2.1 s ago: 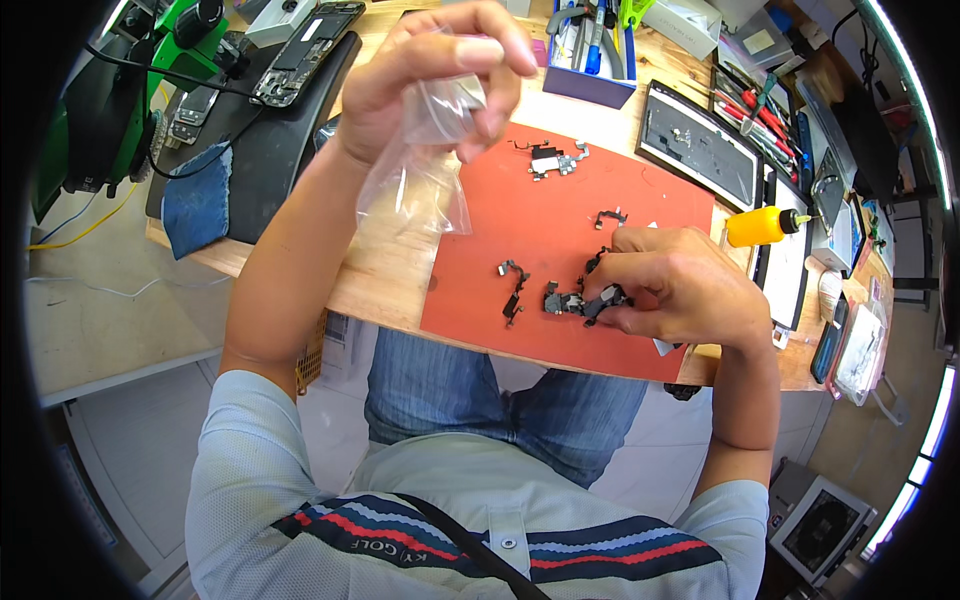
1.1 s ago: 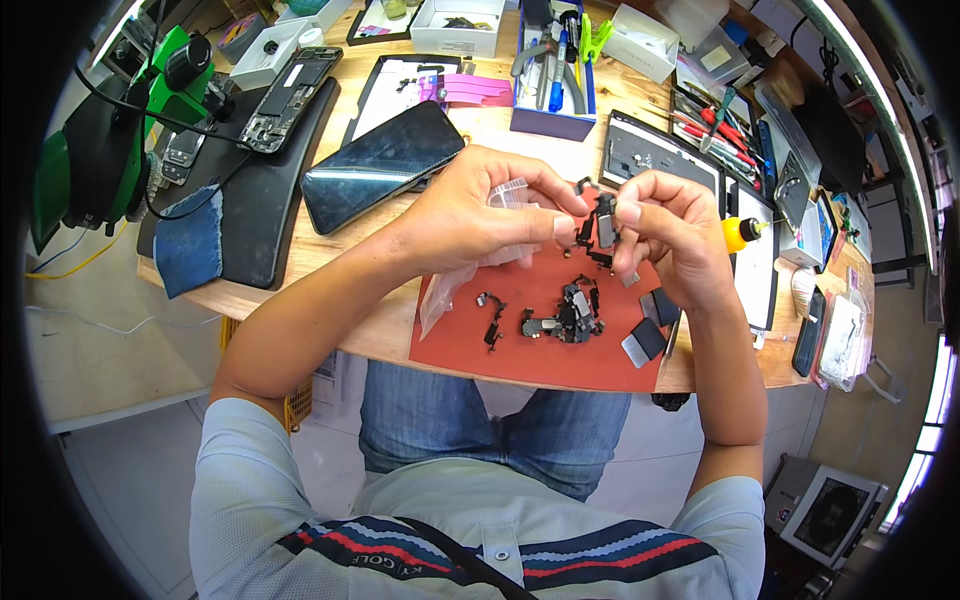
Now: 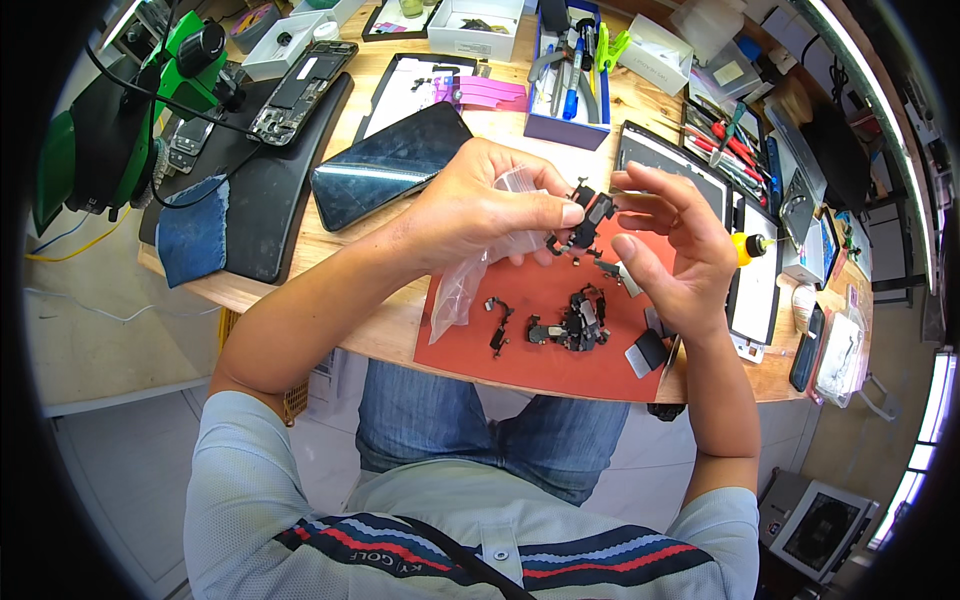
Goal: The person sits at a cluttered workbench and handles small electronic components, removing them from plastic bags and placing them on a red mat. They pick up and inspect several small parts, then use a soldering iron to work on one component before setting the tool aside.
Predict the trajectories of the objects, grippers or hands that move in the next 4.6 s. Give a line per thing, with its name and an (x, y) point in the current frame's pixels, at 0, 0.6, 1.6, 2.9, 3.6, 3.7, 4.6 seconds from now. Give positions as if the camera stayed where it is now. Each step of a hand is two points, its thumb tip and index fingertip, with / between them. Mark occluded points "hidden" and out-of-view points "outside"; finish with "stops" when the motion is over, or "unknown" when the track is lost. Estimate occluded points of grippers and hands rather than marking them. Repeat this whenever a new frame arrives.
black flex cable with silver speaker module: (585, 217) (625, 200) (618, 198) (608, 207) stops
left hand: (583, 212)/(571, 219) (582, 191)/(585, 207) (571, 192)/(573, 206) (560, 180)/(573, 196) (558, 185)/(568, 196) (559, 185)/(568, 196) (574, 188)/(576, 195)
right hand: (615, 239)/(629, 171) (646, 214)/(637, 192) (659, 200)/(636, 196) (633, 236)/(634, 212) stops

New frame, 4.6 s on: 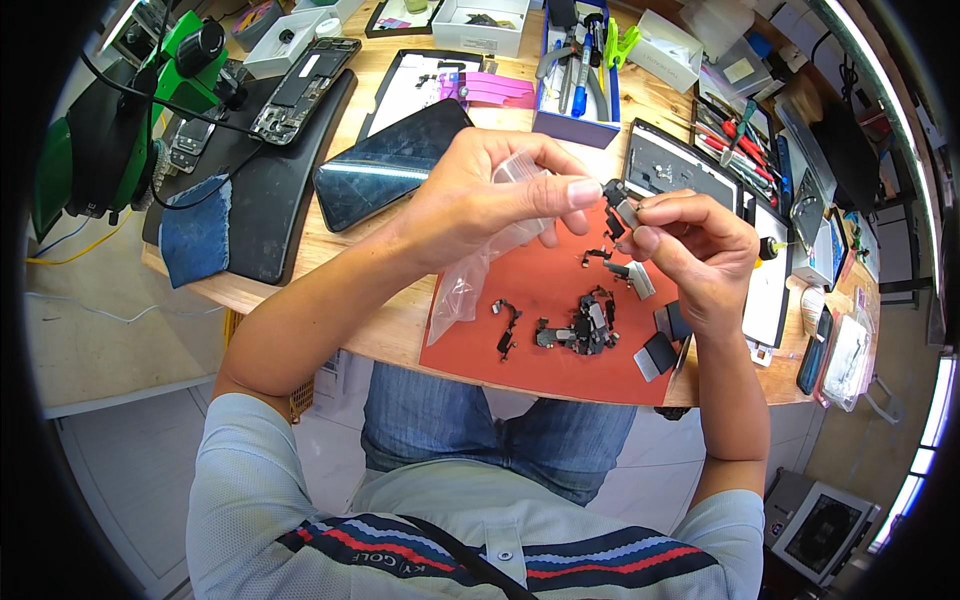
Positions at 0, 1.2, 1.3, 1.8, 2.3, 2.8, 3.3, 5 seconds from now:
clear plastic bag: (477, 262) (415, 188) (405, 190) (431, 174) (426, 204) (531, 237) (536, 238) (519, 217)
black flex cable with silver speaker module: (621, 208) (480, 262) stops
black flex cable with silver speaker module: (558, 336) (558, 336) (558, 336) (573, 310) (617, 248) (611, 222) (598, 226) (589, 272)
left hand: (584, 190)/(586, 195) (451, 58)/(510, 62) (422, 44)/(495, 59) (420, 31)/(505, 51) (509, 123)/(540, 113) (588, 265)/(576, 231) (587, 268)/(568, 241) (567, 265)/(557, 261)
right hand: (642, 238)/(643, 211) (617, 287)/(622, 265) (608, 321)/(615, 292) (593, 310)/(596, 304) (640, 225)/(624, 232) (637, 214)/(617, 215) (622, 223)/(605, 227) (618, 260)/(612, 236)

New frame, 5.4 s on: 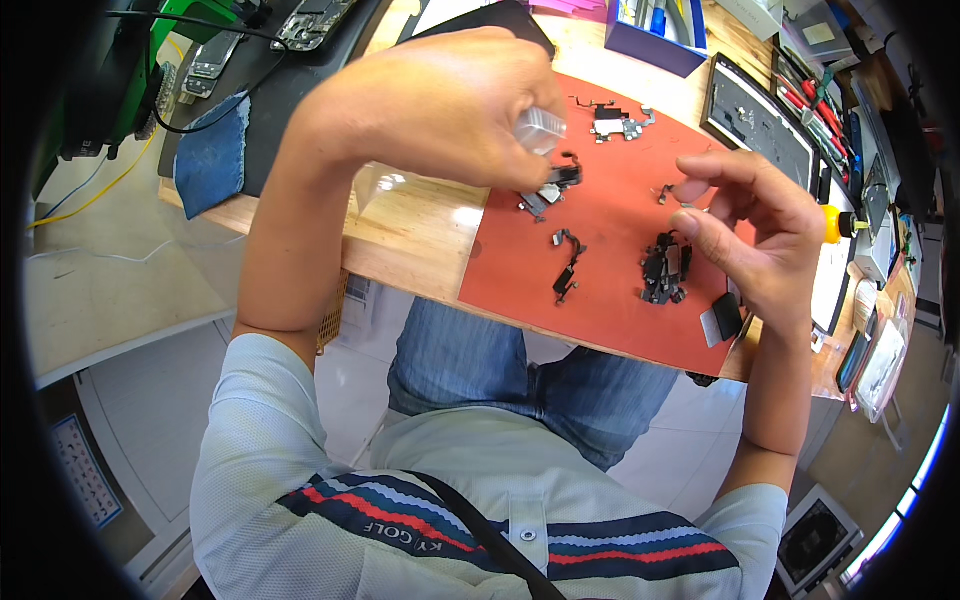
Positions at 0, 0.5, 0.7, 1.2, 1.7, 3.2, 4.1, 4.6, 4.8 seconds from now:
clear plastic bag: (533, 132) (448, 134) (516, 114) (569, 91) (539, 155) (575, 117) (570, 102) (533, 180) (535, 180)
thin black flex cable: (567, 265) (567, 265) (553, 273) (684, 169) (564, 195) hidden hidden hidden hidden
black flex cable with white-labelled module: hidden hidden hidden (676, 257) (663, 254) (677, 198) (668, 160) (681, 174) (689, 171)
left hand: (537, 162)/(534, 134) (596, 80)/(605, 29) outside (659, 143)/(653, 130) (541, 201)/(536, 174) (651, 173)/(631, 174) (652, 145)/(640, 153) (651, 140)/(644, 156) (652, 135)/(647, 154)
right hand: (682, 213)/(686, 163) (609, 281)/(595, 227) (582, 287)/(581, 266) (706, 175)/(677, 173) (663, 277)/(706, 255) (692, 218)/(679, 187) (708, 191)/(695, 143) (696, 212)/(676, 136) (707, 216)/(703, 134)

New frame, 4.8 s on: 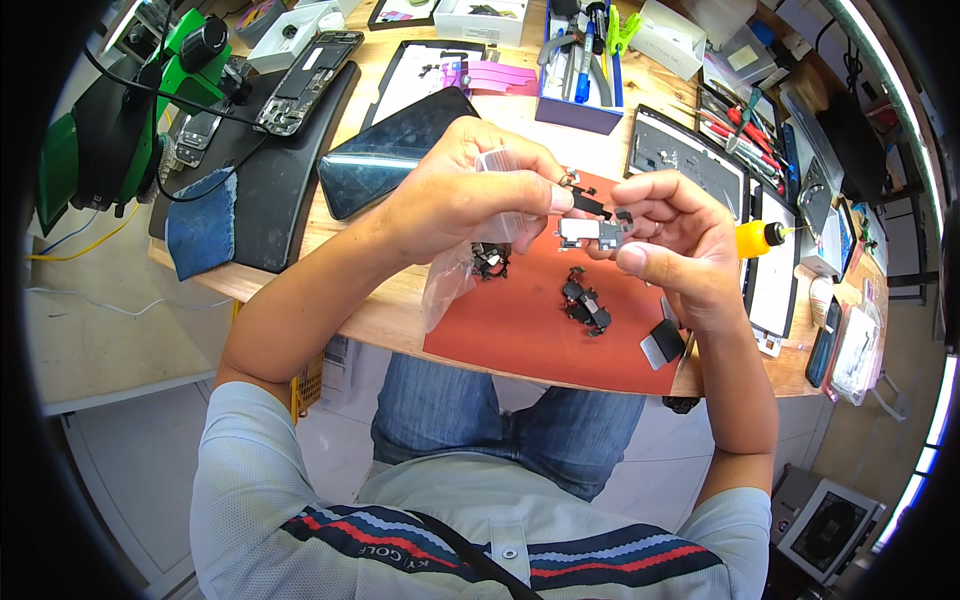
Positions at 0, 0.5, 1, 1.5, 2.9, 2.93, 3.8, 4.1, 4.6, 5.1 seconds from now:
clear plastic bag: (473, 247) (463, 259) (466, 283) (468, 278) (460, 288) (459, 288) (465, 270) (469, 274) (483, 263) (507, 221)
black flex cable with white-labelled module: (594, 223) (594, 226) (594, 247) (595, 252) (596, 239) (595, 239) (593, 224) (601, 223) (640, 242) (612, 248)
left hand: (563, 198)/(563, 214) (566, 197)/(568, 216) (580, 236)/(573, 245) (576, 220)/(579, 230) (582, 222)/(566, 232) (582, 221)/(565, 228) (577, 207)/(557, 213) (574, 197)/(575, 226) (575, 184)/(585, 201) (581, 237)/(592, 213)
right hand: (622, 257)/(614, 187) (619, 259)/(612, 172) (610, 245)/(604, 237) (611, 244)/(604, 242) (625, 233)/(597, 213) (623, 238)/(597, 213) (635, 233)/(622, 183) (611, 266)/(609, 175) (638, 246)/(632, 220) (618, 251)/(603, 237)

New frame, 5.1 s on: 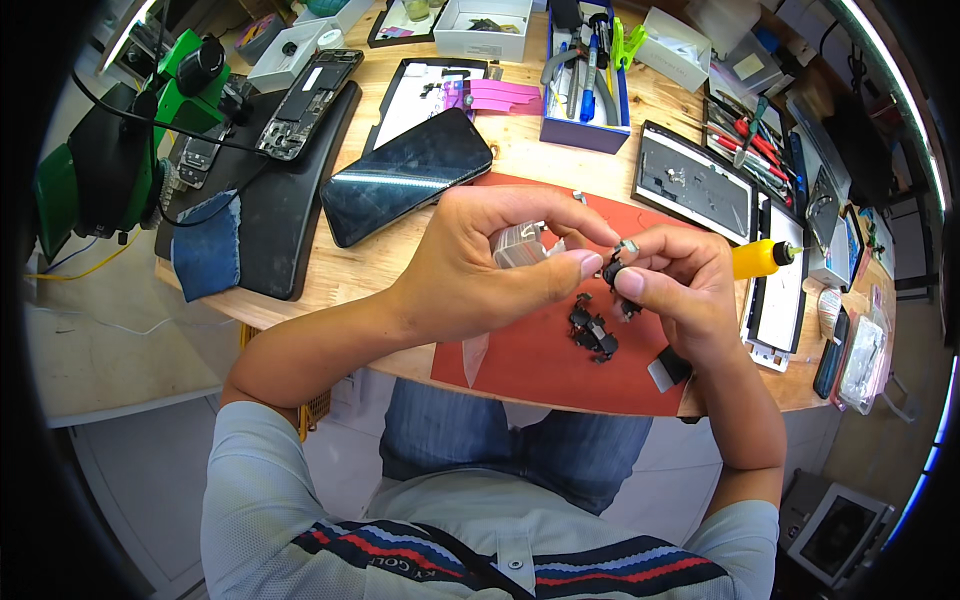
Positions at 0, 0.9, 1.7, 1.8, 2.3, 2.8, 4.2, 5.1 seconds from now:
clear plastic bag: (513, 252) (514, 246) (501, 307) (500, 307) (498, 317) (498, 324) (497, 311) (493, 303)
black flex cable with white-labelled module: (619, 279) (618, 280) (634, 251) (637, 246) (644, 233) (636, 252) (630, 236) (622, 240)
left hand: (587, 268)/(599, 242) (582, 263)/(601, 232) (597, 261)/(592, 230) (596, 264)/(593, 242) (607, 264)/(607, 246) (611, 286)/(621, 265) (593, 263)/(594, 234) (585, 235)/(588, 238)
right hand: (625, 280)/(611, 264) (623, 279)/(612, 256) (648, 243)/(645, 223) (651, 232)/(648, 213) (673, 227)/(665, 206) (667, 248)/(654, 227) (633, 270)/(639, 203) (642, 256)/(627, 226)

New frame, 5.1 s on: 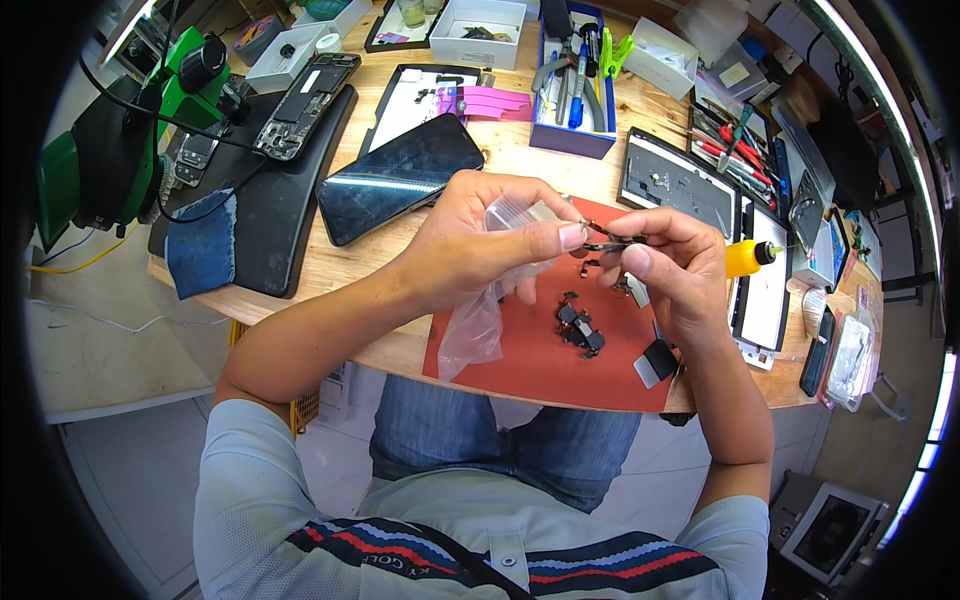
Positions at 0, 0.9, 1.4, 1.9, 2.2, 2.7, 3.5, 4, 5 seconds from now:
clear plastic bag: (483, 300) (274, 480) (266, 560) outside (374, 501) (509, 504) (426, 440) (391, 413) (420, 300)
black flex cable with silver speaker module: hidden (476, 276) (476, 276) (476, 276) (476, 276) (476, 276) (476, 276) (464, 273) (535, 268)
black flex cable with white-labelled module: (607, 242) (521, 338) stops
black and grey flex cable assembly: (579, 327) (579, 327) (579, 327) (579, 327) (579, 327) (597, 283) (533, 234) (471, 268) (530, 273)
black flex cable with white and silver plate: (544, 212) (544, 212) (544, 212) (544, 212) (544, 212) (544, 212) hidden hidden (554, 246)
left hand: (571, 235)/(574, 239) (270, 503)/(219, 415) unknown
right hand: (626, 255)/(611, 228) (522, 312)/(546, 285) (491, 432)/(516, 421) (520, 447)/(531, 440) (598, 319)/(622, 297) (615, 302)/(620, 263) (560, 240)/(554, 222) (492, 281)/(467, 231) (559, 275)/(529, 221)

